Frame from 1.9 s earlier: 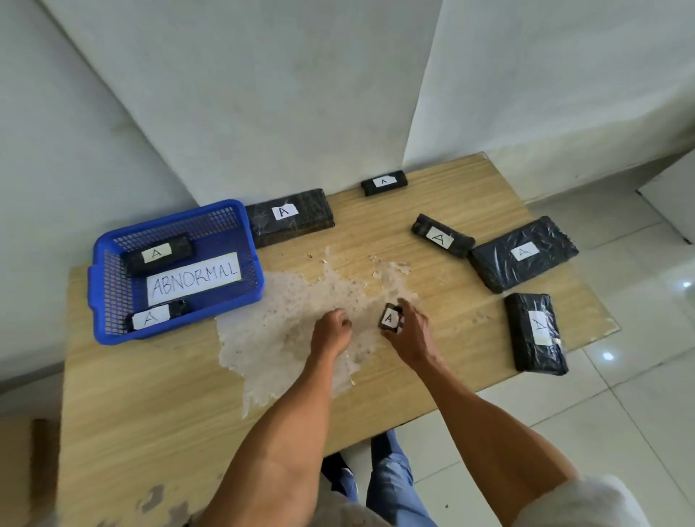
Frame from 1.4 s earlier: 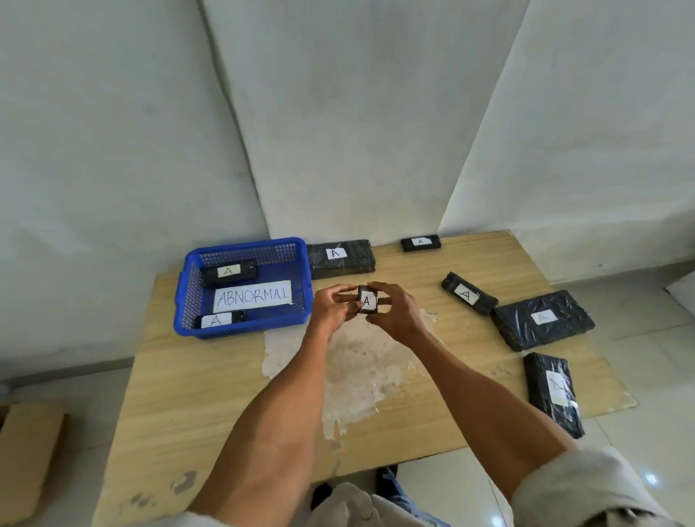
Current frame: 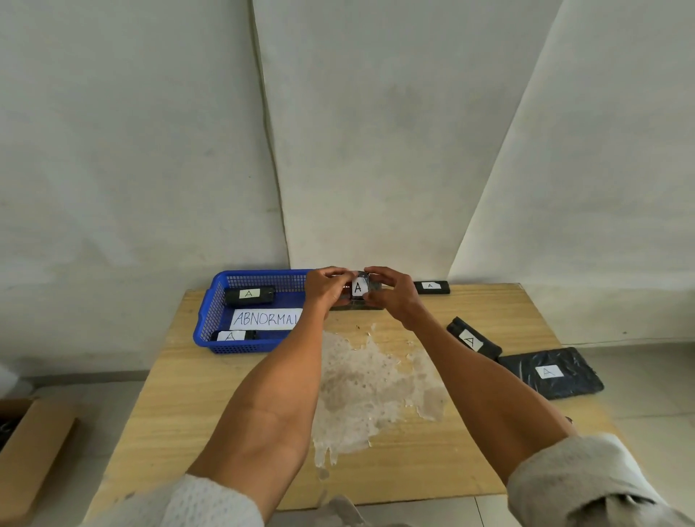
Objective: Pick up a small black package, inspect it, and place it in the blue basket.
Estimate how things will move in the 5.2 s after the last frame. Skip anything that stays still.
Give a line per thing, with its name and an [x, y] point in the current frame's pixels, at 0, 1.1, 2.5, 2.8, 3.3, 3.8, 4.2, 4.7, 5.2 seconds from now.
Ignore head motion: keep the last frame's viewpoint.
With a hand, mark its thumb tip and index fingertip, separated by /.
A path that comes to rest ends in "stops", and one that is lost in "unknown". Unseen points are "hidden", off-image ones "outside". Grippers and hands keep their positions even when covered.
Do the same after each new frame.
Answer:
tiny square black package labeled A: [359, 286] [383, 274] [375, 263] [373, 262] [379, 264] [374, 264] [375, 264] [374, 262] [387, 273]
left hand: [359, 274]/[353, 274] [381, 281]/[368, 270] [368, 265]/[364, 265] [370, 259]/[373, 262] [376, 266]/[376, 265] [363, 266]/[366, 268] [367, 265]/[367, 268] [367, 272]/[373, 270] [380, 277]/[377, 262]
right hand: [365, 302]/[366, 274] [396, 261]/[393, 264] [377, 280]/[385, 262] [383, 268]/[380, 261] [387, 271]/[382, 264] [377, 270]/[383, 258] [379, 270]/[383, 258] [375, 277]/[379, 260] [394, 255]/[395, 265]

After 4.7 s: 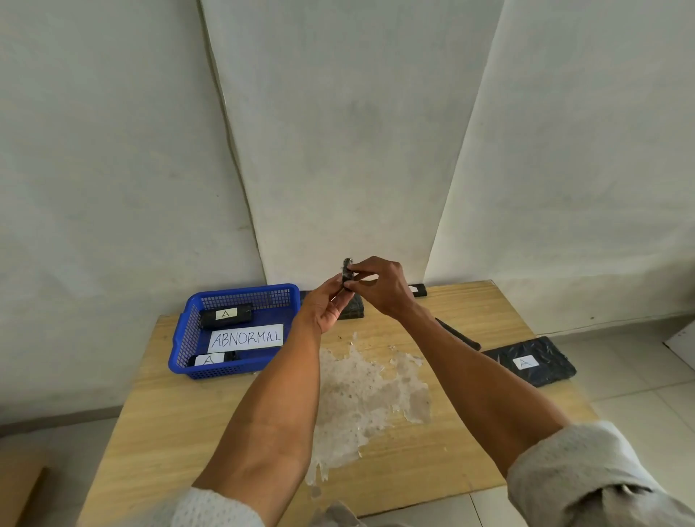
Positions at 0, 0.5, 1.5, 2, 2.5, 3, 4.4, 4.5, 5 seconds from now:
tiny square black package labeled A: [347, 272] [360, 282] [337, 307] [310, 322] [279, 314] [281, 316] [285, 311] stops
left hand: [341, 282]/[347, 280] [355, 286]/[350, 271] [337, 327]/[327, 294] [315, 334]/[307, 311] [284, 322]/[274, 303] [282, 320]/[276, 304] [281, 318]/[282, 301] [281, 307]/[280, 292] [369, 374]/[368, 360]
right hand: [350, 287]/[352, 269] [366, 263]/[368, 273] [343, 306]/[344, 300] [317, 322]/[317, 316] [336, 349]/[346, 338] [339, 367]/[353, 350] [340, 367]/[353, 351] [340, 365]/[353, 350] [399, 386]/[405, 368]

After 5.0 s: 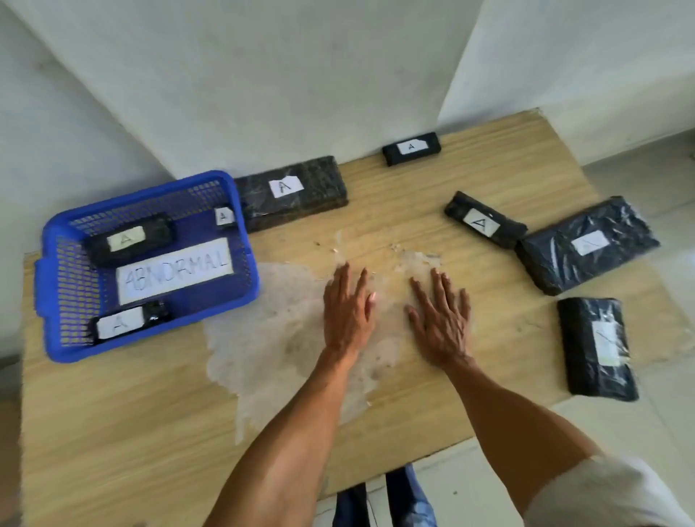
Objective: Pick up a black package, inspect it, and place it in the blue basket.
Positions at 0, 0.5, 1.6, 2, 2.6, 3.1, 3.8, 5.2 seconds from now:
narrow oblong black package labeled A: [484, 221] [484, 221] [397, 273] [341, 194] [282, 183] [303, 183] [301, 163] [298, 162]
left hand: [368, 296]/[363, 273] [437, 256]/[427, 223] [393, 298]/[354, 253] [302, 231]/[272, 203] [201, 187]/[193, 216] [228, 186]/[213, 192] [243, 210]/[213, 188] [213, 184]/[206, 185]
right hand: [412, 306]/[418, 277] [461, 302]/[470, 277] [426, 272]/[425, 258] [394, 175]/[394, 178] [334, 205]/[339, 149] [357, 213]/[367, 146] [361, 122]/[364, 129] [348, 184]/[362, 139]

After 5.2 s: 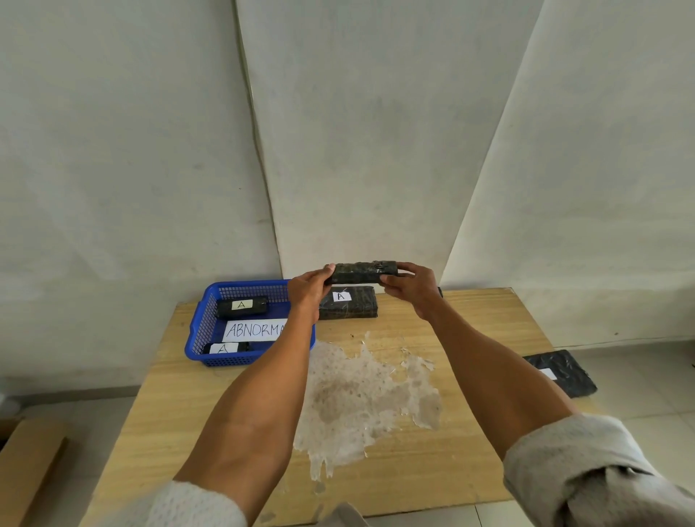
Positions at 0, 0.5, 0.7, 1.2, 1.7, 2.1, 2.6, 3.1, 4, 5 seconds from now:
narrow oblong black package labeled A: [363, 272] [364, 274] [362, 274] [367, 278] [365, 272] [368, 272] [367, 270] [368, 269] [392, 270] [356, 266]
left hand: [334, 269]/[328, 270] [337, 283]/[332, 269] [333, 271]/[328, 270] [342, 283]/[335, 272] [339, 269]/[333, 271] [345, 274]/[340, 266] [343, 269]/[338, 266] [343, 268]/[333, 260] [377, 259]/[373, 254] [340, 280]/[338, 281]
right hand: [381, 280]/[390, 268] [392, 272]/[390, 270] [385, 274]/[391, 265] [391, 270]/[396, 271] [387, 278]/[394, 263] [392, 269]/[394, 268] [390, 264]/[392, 263] [392, 264]/[397, 264] [401, 277]/[400, 280] [379, 262]/[376, 258]

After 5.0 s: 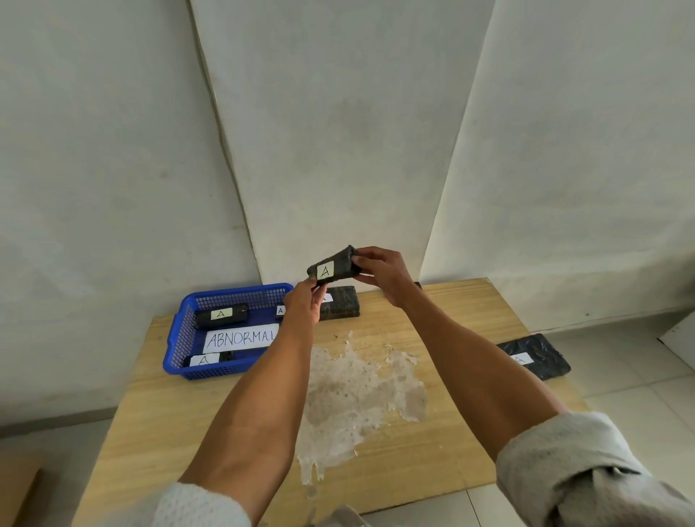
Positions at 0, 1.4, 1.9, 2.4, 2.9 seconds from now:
narrow oblong black package labeled A: [332, 266] [223, 322] stops
left hand: [318, 281]/[316, 283] [217, 339]/[225, 317] [211, 344]/[218, 324] stops
right hand: [355, 261]/[351, 257] [336, 390]/[352, 373] stops

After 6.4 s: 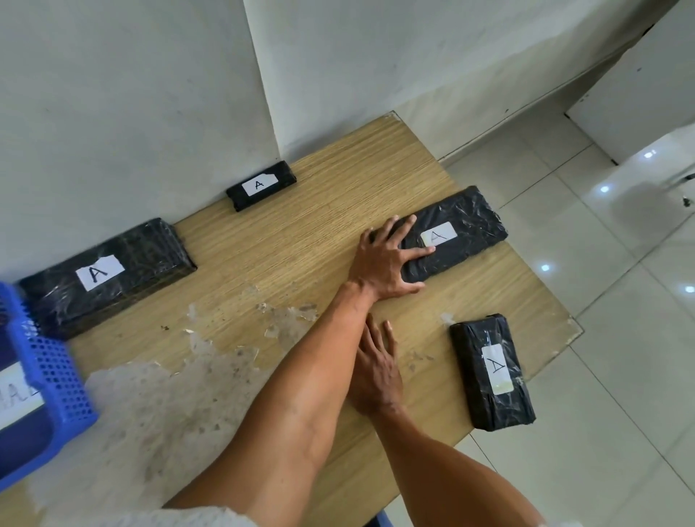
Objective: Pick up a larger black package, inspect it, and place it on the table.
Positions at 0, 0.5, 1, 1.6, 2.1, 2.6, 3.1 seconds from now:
large flat black package labeled A: [439, 235] [308, 234] [217, 428] outside hidden hidden hidden
left hand: [422, 290]/[428, 248] [313, 281]/[311, 243] [235, 422]/[182, 376] outside outside unknown

